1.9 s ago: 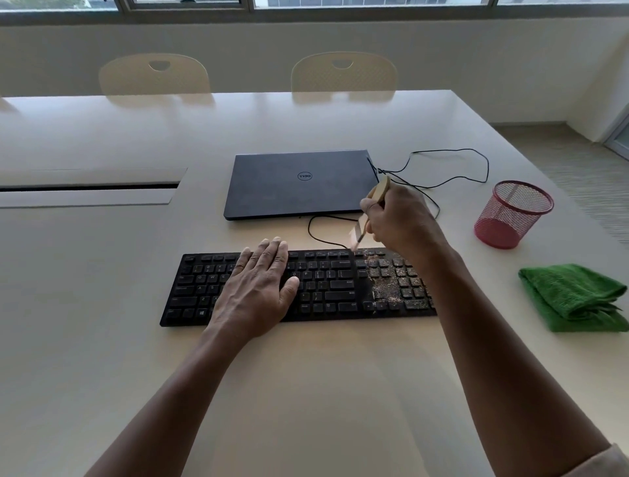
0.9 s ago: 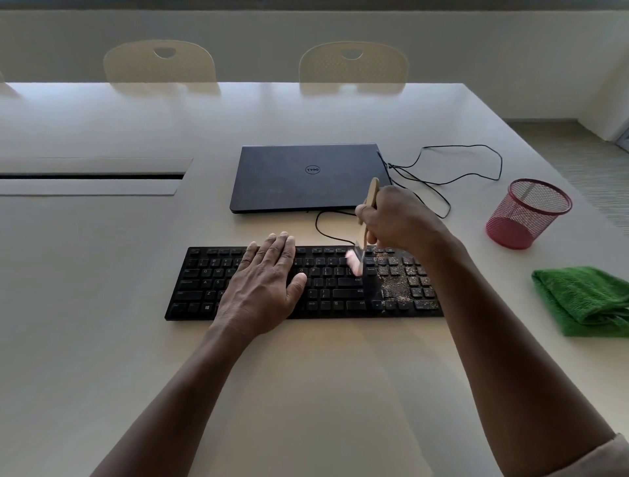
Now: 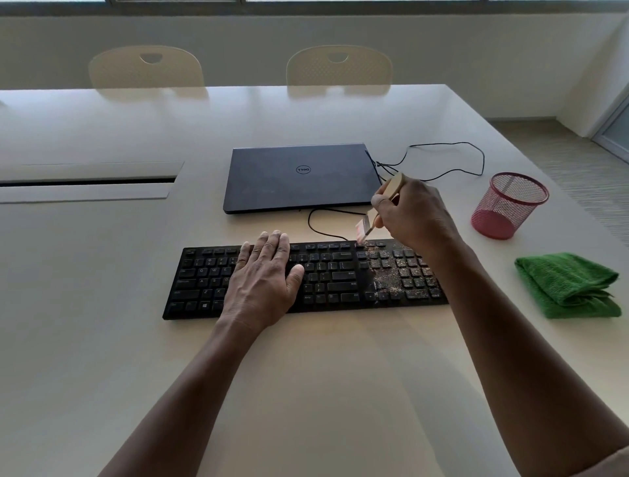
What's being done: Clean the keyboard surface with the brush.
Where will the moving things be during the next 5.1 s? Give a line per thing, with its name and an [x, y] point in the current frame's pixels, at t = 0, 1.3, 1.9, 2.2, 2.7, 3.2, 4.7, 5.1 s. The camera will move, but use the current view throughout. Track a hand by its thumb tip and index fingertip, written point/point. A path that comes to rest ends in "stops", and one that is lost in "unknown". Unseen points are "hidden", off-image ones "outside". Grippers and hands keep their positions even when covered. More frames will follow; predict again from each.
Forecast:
wooden-handled paintbrush: [377, 209] [379, 228] [396, 250] [390, 249] [393, 258] [376, 255] [390, 230] [386, 216]
right hand: [373, 192]/[375, 198] [378, 211]/[381, 221] [393, 224]/[395, 238] [388, 223]/[392, 236] [390, 231]/[393, 247] [380, 233]/[379, 248] [391, 204]/[389, 210] [391, 191]/[389, 197]

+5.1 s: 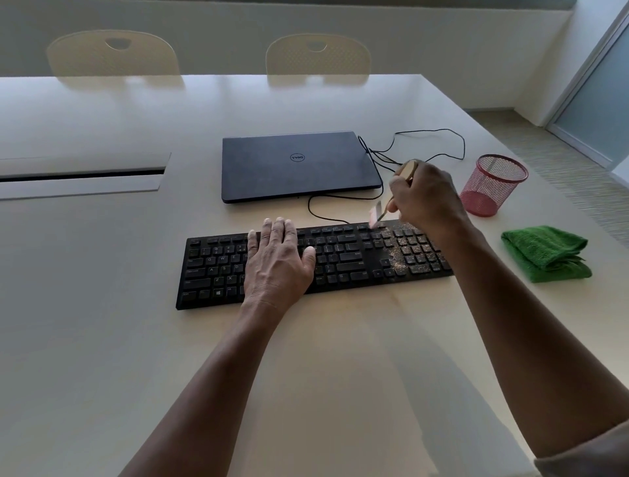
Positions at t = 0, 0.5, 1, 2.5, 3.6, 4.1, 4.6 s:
wooden-handled paintbrush: [390, 197] [371, 188] [368, 195] [347, 194] [375, 218] [368, 235] [381, 241]
right hand: [395, 172]/[392, 179] [379, 165]/[375, 175] [369, 176]/[370, 186] [350, 173]/[348, 187] [375, 188]/[373, 204] [369, 210]/[369, 221] [379, 223]/[383, 226]

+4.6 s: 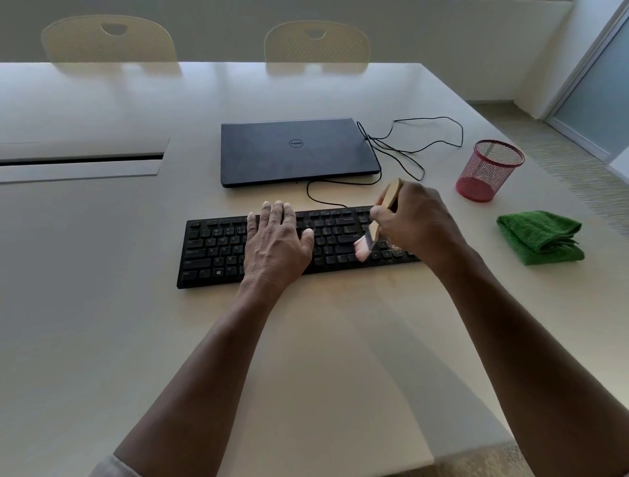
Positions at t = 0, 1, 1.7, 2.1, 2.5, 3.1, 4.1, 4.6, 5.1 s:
wooden-handled paintbrush: [378, 221] [396, 224] [404, 222] [410, 223] [409, 219] [384, 228] [383, 188] [386, 180] [379, 183]
right hand: [376, 204]/[381, 207] [396, 207]/[395, 213] [402, 205]/[402, 211] [409, 204]/[409, 212] [412, 199]/[409, 205] [391, 210]/[385, 218] [388, 160]/[385, 170] [394, 154]/[385, 162] [382, 159]/[378, 168]

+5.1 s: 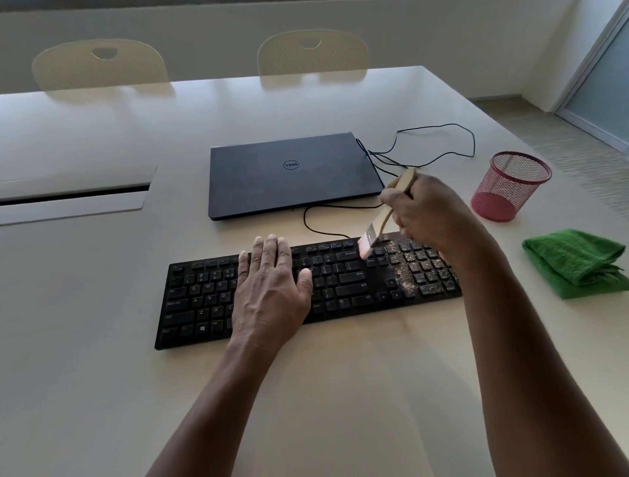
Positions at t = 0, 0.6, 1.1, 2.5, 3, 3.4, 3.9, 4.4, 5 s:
wooden-handled paintbrush: [384, 214] [415, 212] [398, 221] [408, 207] [394, 209] [402, 215] [387, 223] [386, 249] [399, 263]
left hand: [305, 263]/[278, 230] [304, 263]/[277, 230] [304, 264]/[277, 231] [305, 265]/[277, 232] [304, 264]/[276, 231] [312, 264]/[285, 231] [341, 260]/[315, 227] [350, 260]/[329, 227] [348, 260]/[329, 227]
right hand: [386, 188]/[382, 197] [417, 191]/[417, 197] [402, 210]/[398, 211] [408, 189]/[402, 191] [403, 193]/[400, 197] [409, 197]/[406, 204] [395, 214]/[389, 213] [385, 223]/[390, 237] [400, 237]/[398, 252]

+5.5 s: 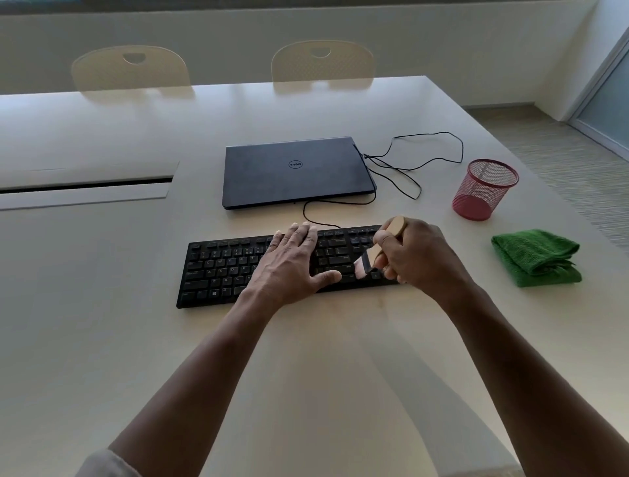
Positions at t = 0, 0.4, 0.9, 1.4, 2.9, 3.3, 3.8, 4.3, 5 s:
wooden-handled paintbrush: [378, 248] [386, 242] [379, 239] [398, 236] [394, 234] [398, 229] [394, 237] [396, 244] [380, 244]
left hand: [339, 270]/[312, 221] [344, 274]/[312, 222] [329, 258]/[312, 222] [325, 256]/[312, 222] stops
right hand: [380, 226]/[376, 236] [384, 218]/[384, 230] [382, 219]/[378, 229] [398, 214]/[396, 223] [394, 210]/[398, 226] [396, 209]/[399, 223] [393, 218]/[394, 235] [395, 219]/[402, 237] [379, 226]/[381, 241]

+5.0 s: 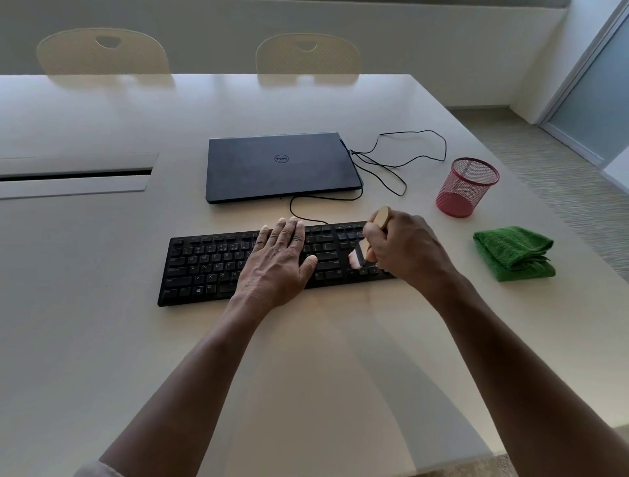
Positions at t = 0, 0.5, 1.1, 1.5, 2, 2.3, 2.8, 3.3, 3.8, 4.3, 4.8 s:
wooden-handled paintbrush: [369, 240] [385, 251] [388, 237] [377, 233] [375, 223] [367, 211] [369, 213] [359, 211] [350, 210] [355, 231] [369, 223]
right hand: [368, 222]/[370, 237] [387, 230]/[386, 239] [387, 220]/[386, 230] [378, 213]/[376, 227] [376, 202]/[374, 215] [366, 194]/[362, 203] [371, 191]/[369, 204] [358, 185]/[359, 197] [352, 191]/[351, 205] [355, 206]/[358, 223] [366, 199]/[365, 212]

